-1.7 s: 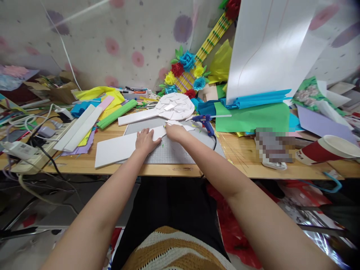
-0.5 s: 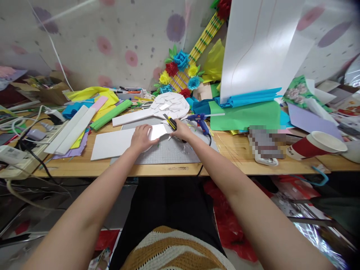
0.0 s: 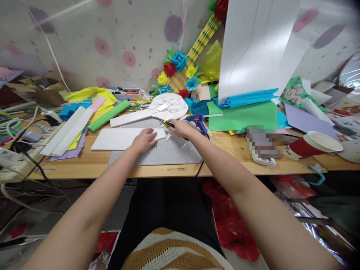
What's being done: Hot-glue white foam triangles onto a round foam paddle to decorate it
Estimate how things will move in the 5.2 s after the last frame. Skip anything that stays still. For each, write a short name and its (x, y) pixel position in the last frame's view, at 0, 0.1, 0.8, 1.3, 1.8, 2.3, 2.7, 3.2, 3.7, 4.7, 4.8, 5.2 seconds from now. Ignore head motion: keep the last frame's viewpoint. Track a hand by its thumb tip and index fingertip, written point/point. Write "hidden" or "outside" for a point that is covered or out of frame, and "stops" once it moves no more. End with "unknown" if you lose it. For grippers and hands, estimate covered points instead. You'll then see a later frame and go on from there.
yellow and black utility knife: (171, 125) (166, 128) (164, 133) (178, 138) (177, 127) (171, 131) (173, 126) (168, 128) (168, 123) (157, 134) (158, 136) (173, 133)
white foam board strip: (126, 139) (126, 138) (125, 139) (126, 139) (124, 139) (126, 138) (131, 134) (135, 133) (123, 150) (119, 152) stops
left hand: (156, 141)/(157, 135) (156, 140)/(157, 136) (156, 140)/(157, 138) (156, 140)/(158, 138) (158, 141)/(153, 128) (159, 141)/(156, 124) (161, 142)/(159, 125) (162, 143)/(160, 125) (159, 139)/(149, 127) (148, 139)/(145, 133) (148, 139)/(145, 133) (154, 141)/(144, 132)
right hand: (169, 128)/(169, 121) (165, 132)/(163, 124) (167, 135)/(161, 131) (180, 140)/(173, 135) (177, 133)/(176, 120) (164, 128)/(165, 125) (165, 126)/(165, 122) (160, 128)/(159, 125) (166, 126)/(166, 120) (159, 136)/(154, 131) (161, 137)/(156, 132) (169, 137)/(168, 129)

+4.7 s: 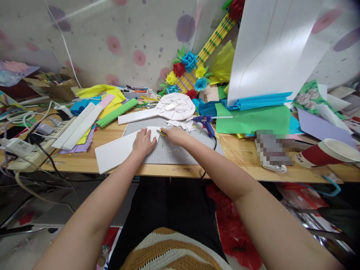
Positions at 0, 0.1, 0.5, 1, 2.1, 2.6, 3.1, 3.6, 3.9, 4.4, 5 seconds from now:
yellow and black utility knife: (163, 133) (164, 135) (180, 133) (180, 130) (168, 129) (184, 139) (195, 137) (181, 128) (180, 129) (180, 111) (167, 127)
white foam board strip: (125, 149) (125, 148) (126, 148) (137, 138) (147, 137) (148, 138) (148, 138) (148, 136) (148, 138) (147, 139) (142, 141)
left hand: (155, 138)/(152, 132) (155, 138)/(152, 132) (160, 140)/(150, 130) (166, 141)/(162, 124) (158, 137)/(155, 129) (158, 137)/(154, 129) (160, 137)/(154, 129) (172, 146)/(163, 124) (173, 148)/(164, 123) (173, 147)/(161, 121) (161, 136)/(158, 130)
right hand: (166, 135)/(161, 130) (168, 137)/(162, 131) (176, 136)/(175, 129) (172, 127)/(173, 126) (170, 131)/(164, 127) (184, 142)/(179, 134) (192, 142)/(187, 133) (180, 134)/(179, 128) (177, 130)/(178, 125) (179, 117)/(180, 109) (169, 130)/(170, 130)

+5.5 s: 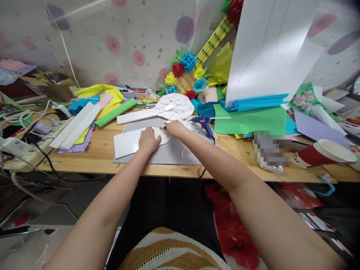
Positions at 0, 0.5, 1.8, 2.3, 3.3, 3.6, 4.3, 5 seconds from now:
yellow and black utility knife: (165, 128) (177, 136) (177, 126) (180, 117) (167, 130) (174, 138) (180, 132) (182, 117)
white foam board strip: (140, 142) (140, 142) (142, 136) (143, 139) (140, 142) (141, 141) (145, 135) (149, 135)
left hand: (159, 136)/(154, 130) (159, 135)/(154, 130) (158, 131)/(152, 122) (153, 127)/(149, 122) (155, 134)/(155, 129) (155, 133)/(155, 129) (166, 140)/(156, 117) (165, 143)/(168, 128)
right hand: (168, 130)/(167, 131) (178, 141)/(180, 139) (172, 129)/(174, 123) (179, 122)/(182, 117) (170, 134)/(166, 130) (176, 141)/(171, 134) (174, 125)/(175, 125) (180, 120)/(183, 116)

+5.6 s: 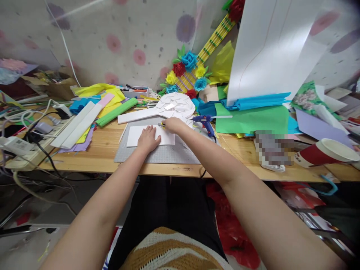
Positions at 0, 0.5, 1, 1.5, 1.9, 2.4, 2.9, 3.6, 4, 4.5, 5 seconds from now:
yellow and black utility knife: (164, 124) (182, 136) (191, 132) (177, 127) (177, 124) (182, 113) (159, 124) (175, 137) (160, 125) (157, 129) (176, 138)
white foam board strip: (150, 136) (150, 136) (150, 135) (148, 134) (148, 133) (140, 136) (139, 137) (141, 137) (141, 137) (140, 138) (143, 138)
left hand: (159, 136)/(155, 129) (158, 136)/(155, 129) (164, 132)/(157, 124) (159, 132)/(154, 120) (158, 132)/(154, 120) (150, 127)/(143, 122) (154, 133)/(151, 128) (153, 132)/(150, 127) (149, 133)/(147, 127) stops
right hand: (166, 126)/(164, 126) (184, 138)/(180, 134) (182, 130)/(184, 132) (167, 125)/(171, 125) (167, 125)/(169, 121) (181, 118)/(184, 113) (163, 126)/(162, 126) (179, 139)/(178, 139) (163, 128)/(162, 126) (161, 132)/(160, 131) (175, 140)/(175, 139)

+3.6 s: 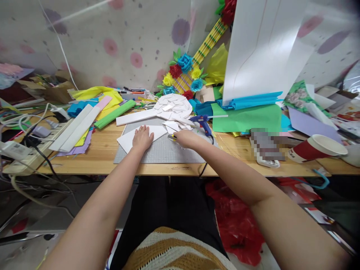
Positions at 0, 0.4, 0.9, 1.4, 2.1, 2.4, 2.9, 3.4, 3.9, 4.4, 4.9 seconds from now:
yellow and black utility knife: (173, 137) (158, 126) (155, 129) (174, 138) (152, 129) (166, 141) (182, 142) (164, 139) (147, 129) (156, 137) (174, 140)
white foam board strip: (139, 138) (139, 138) (139, 139) (142, 139) (141, 140) (142, 139) (139, 138) (132, 137) (135, 142) (136, 141) (134, 138)
left hand: (152, 133)/(148, 128) (148, 134)/(145, 128) (148, 134)/(146, 128) (147, 133)/(146, 127) (144, 135)/(145, 130) (144, 134)/(144, 130) (150, 145)/(148, 129) (145, 142)/(143, 132) (139, 139)/(143, 137) (138, 138)/(141, 137) (150, 144)/(145, 131)
right hand: (177, 139)/(176, 139) (161, 129)/(160, 127) (159, 132)/(158, 132) (173, 140)/(173, 139) (156, 134)/(154, 132) (166, 142)/(165, 139) (173, 140)/(169, 138) (158, 134)/(155, 130) (150, 131)/(149, 131) (159, 138)/(158, 138) (168, 138)/(167, 137)

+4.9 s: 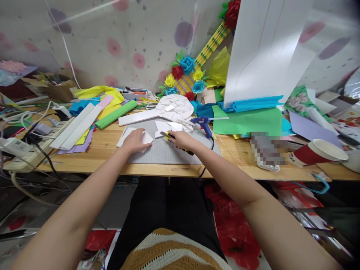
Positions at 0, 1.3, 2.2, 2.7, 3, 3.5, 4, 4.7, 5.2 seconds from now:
yellow and black utility knife: (174, 141) (157, 132) (146, 124) (155, 129) (162, 134) (181, 131) (191, 127) (171, 136) (172, 137)
white foam board strip: (135, 138) (141, 138) (140, 137) (141, 136) (141, 136) (140, 137) (141, 135) (140, 134) (154, 127)
left hand: (150, 145)/(146, 131) (147, 138)/(146, 132) (147, 140)/(151, 137) (146, 140)/(150, 136) (147, 140)/(150, 136) (155, 137)/(157, 136) (181, 146)/(180, 145) (154, 139)/(142, 123) (159, 140)/(155, 115)
right hand: (169, 139)/(167, 138) (162, 135)/(160, 134) (148, 126)/(146, 124) (156, 130)/(153, 129) (165, 136)/(163, 134) (174, 130)/(172, 127) (184, 121)/(183, 118) (166, 136)/(166, 126) unknown

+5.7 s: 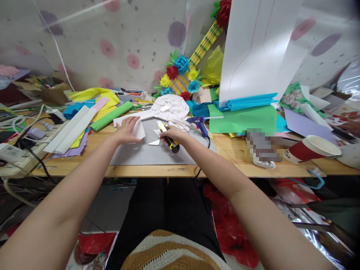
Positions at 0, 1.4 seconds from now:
white foam board strip: (132, 130) (141, 133)
left hand: (141, 140)/(140, 117) (147, 148)/(155, 132)
right hand: (161, 136)/(162, 131) (159, 127)/(160, 125)

